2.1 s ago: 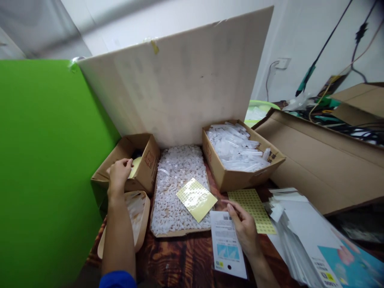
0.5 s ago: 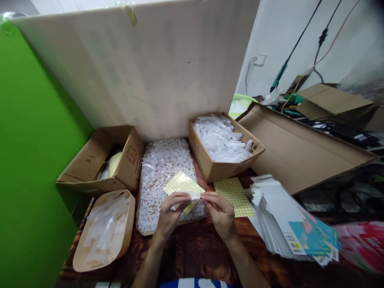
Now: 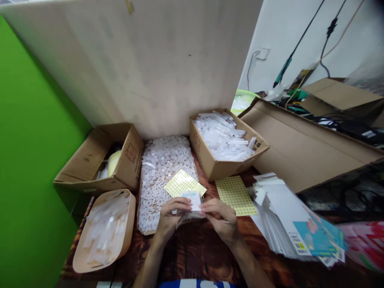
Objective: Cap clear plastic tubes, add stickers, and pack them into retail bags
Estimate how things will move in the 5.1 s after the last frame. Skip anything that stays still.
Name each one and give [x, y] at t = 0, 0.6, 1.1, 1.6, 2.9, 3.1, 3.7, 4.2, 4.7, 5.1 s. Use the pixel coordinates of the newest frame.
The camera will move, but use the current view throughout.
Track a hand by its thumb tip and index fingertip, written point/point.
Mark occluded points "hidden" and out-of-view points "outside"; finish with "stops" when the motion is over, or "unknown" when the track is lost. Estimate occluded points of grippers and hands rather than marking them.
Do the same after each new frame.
white and teal retail bag: [191, 202] [192, 214] [191, 223] [190, 226] [192, 225] [192, 225] [193, 225] [196, 223] [198, 220] [196, 211]
left hand: [190, 211]/[191, 210] [187, 234]/[186, 234] [189, 249]/[187, 251] [185, 247]/[186, 254] [185, 239]/[187, 256] [185, 239]/[188, 254] [186, 238]/[189, 256] [194, 240]/[192, 242] [191, 235]/[189, 241] [184, 221]/[183, 214]
right hand: [203, 211]/[200, 213] [207, 230]/[206, 234] [204, 244]/[206, 251] [204, 242]/[207, 250] [205, 236]/[211, 250] [205, 233]/[211, 249] [205, 233]/[211, 249] [209, 231]/[212, 245] [213, 213]/[213, 224] [203, 209]/[205, 223]

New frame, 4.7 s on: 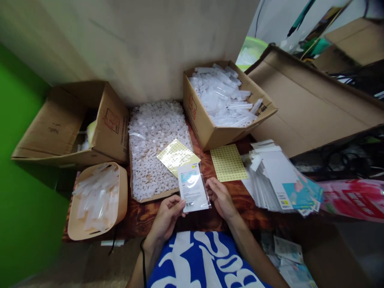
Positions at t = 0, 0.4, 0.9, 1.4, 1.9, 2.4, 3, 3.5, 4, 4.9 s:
white and teal retail bag: [193, 188] [191, 180] [197, 171] [200, 172] [205, 176] [203, 178] stops
left hand: [187, 202]/[185, 207] [180, 190]/[178, 184] [192, 195]/[197, 188] [188, 192]/[192, 190] [187, 189]/[192, 184] [185, 189]/[190, 184] [185, 190]/[189, 187] [184, 188]/[189, 185] [184, 185]/[188, 184] [186, 184]/[187, 188]
right hand: [209, 181]/[208, 190] [199, 179]/[200, 190] [197, 181]/[195, 194] [198, 180]/[195, 193] [195, 185]/[192, 197] [192, 186]/[189, 197] [192, 192]/[186, 189] [189, 191]/[184, 184] [191, 192]/[184, 186] [197, 190]/[191, 195]

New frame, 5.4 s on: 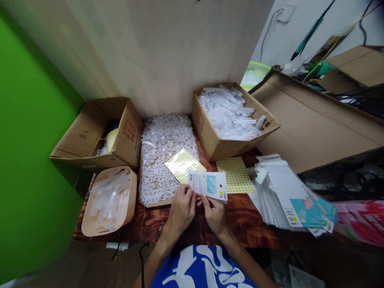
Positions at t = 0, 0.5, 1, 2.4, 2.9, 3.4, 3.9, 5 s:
white and teal retail bag: [208, 185] [210, 185] [211, 191] [211, 191] [214, 189] [197, 178] [192, 178] [193, 183]
left hand: [193, 194]/[195, 198] [197, 198]/[196, 209] [185, 193]/[189, 195] [194, 194]/[193, 196] [183, 184]/[184, 181] [187, 185]/[186, 187] [183, 186]/[181, 188] [192, 194]/[185, 194]
right hand: [202, 195]/[196, 202] [211, 197]/[207, 203] [215, 201]/[212, 209] [201, 195]/[200, 195] [207, 194]/[206, 188] [205, 197]/[199, 176] [193, 195]/[202, 172] [207, 184]/[207, 187]

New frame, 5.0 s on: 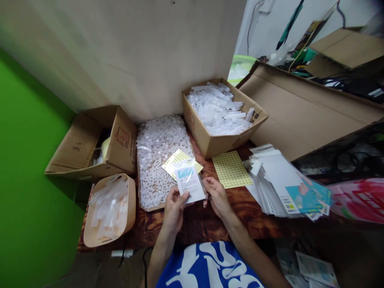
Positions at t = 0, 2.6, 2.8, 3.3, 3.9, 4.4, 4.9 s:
clear plastic tube: hidden hidden hidden [223, 129] [193, 165] [193, 184] [194, 183]
small white tube cap: hidden hidden hidden [171, 191] [175, 183] [184, 187] [187, 185]
left hand: [189, 193]/[183, 194] [186, 183]/[186, 186] [171, 186]/[171, 187] [171, 191]/[175, 187] [176, 186]/[175, 181] [184, 187]/[183, 185] [191, 186]/[187, 188]
right hand: [203, 181]/[204, 184] outside [334, 185]/[322, 181] [215, 131]/[218, 131] [186, 163]/[188, 163] [186, 183]/[190, 186] [190, 180]/[196, 188]

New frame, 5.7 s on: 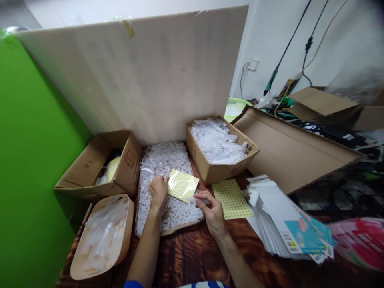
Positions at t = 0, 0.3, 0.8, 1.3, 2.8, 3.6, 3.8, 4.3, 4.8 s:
white and teal retail bag: [287, 220] [287, 220] [287, 220] [287, 220] [245, 202] [187, 240] [185, 240] [182, 206] [185, 201]
clear plastic tube: [200, 200] [200, 199] [195, 206] [207, 209] hidden [189, 230] [183, 230] [179, 205] [184, 196]
small white tube cap: [191, 199] [191, 197] [187, 206] [198, 207] hidden hidden hidden hidden hidden
left hand: [167, 179]/[165, 182] [171, 186]/[171, 185] [189, 208]/[186, 209] [193, 210]/[195, 213] [227, 183]/[225, 185] [190, 210]/[190, 210] [185, 210]/[186, 209] [132, 211]/[136, 212] [122, 222]/[124, 222]
right hand: [196, 200]/[194, 197] [198, 199]/[196, 197] [192, 206]/[191, 206] [202, 205]/[202, 209] unknown

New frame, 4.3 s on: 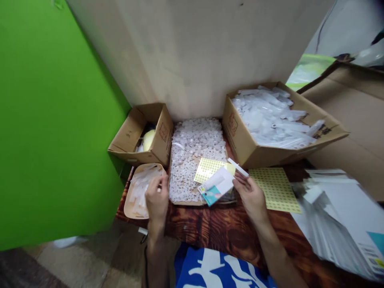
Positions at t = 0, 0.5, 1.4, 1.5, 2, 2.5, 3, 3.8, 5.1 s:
white and teal retail bag: [217, 185] [221, 181] [221, 181] [221, 181] [218, 184] [222, 205] [219, 209] [223, 213] [224, 192]
clear plastic tube: [214, 183] [221, 176] [221, 176] [221, 176] [217, 178] [221, 199] [219, 202] [223, 206] hidden
small translucent plastic packet: hidden [156, 185] [208, 185] [232, 194] [275, 195] [236, 191] [229, 201] [232, 206] hidden
left hand: [168, 180]/[170, 181] [159, 186]/[160, 186] [199, 184]/[195, 180] [222, 188]/[219, 186] [219, 188]/[214, 182] [220, 199]/[220, 197] [222, 210]/[218, 201] [223, 208]/[221, 202] [235, 204]/[237, 186]
right hand: [234, 180]/[236, 173] [245, 185]/[242, 183] [237, 194]/[228, 182] [239, 191]/[233, 182] [282, 190]/[290, 186] [244, 186]/[234, 186] [236, 201]/[229, 192] [242, 196]/[232, 193] [239, 184]/[231, 184]

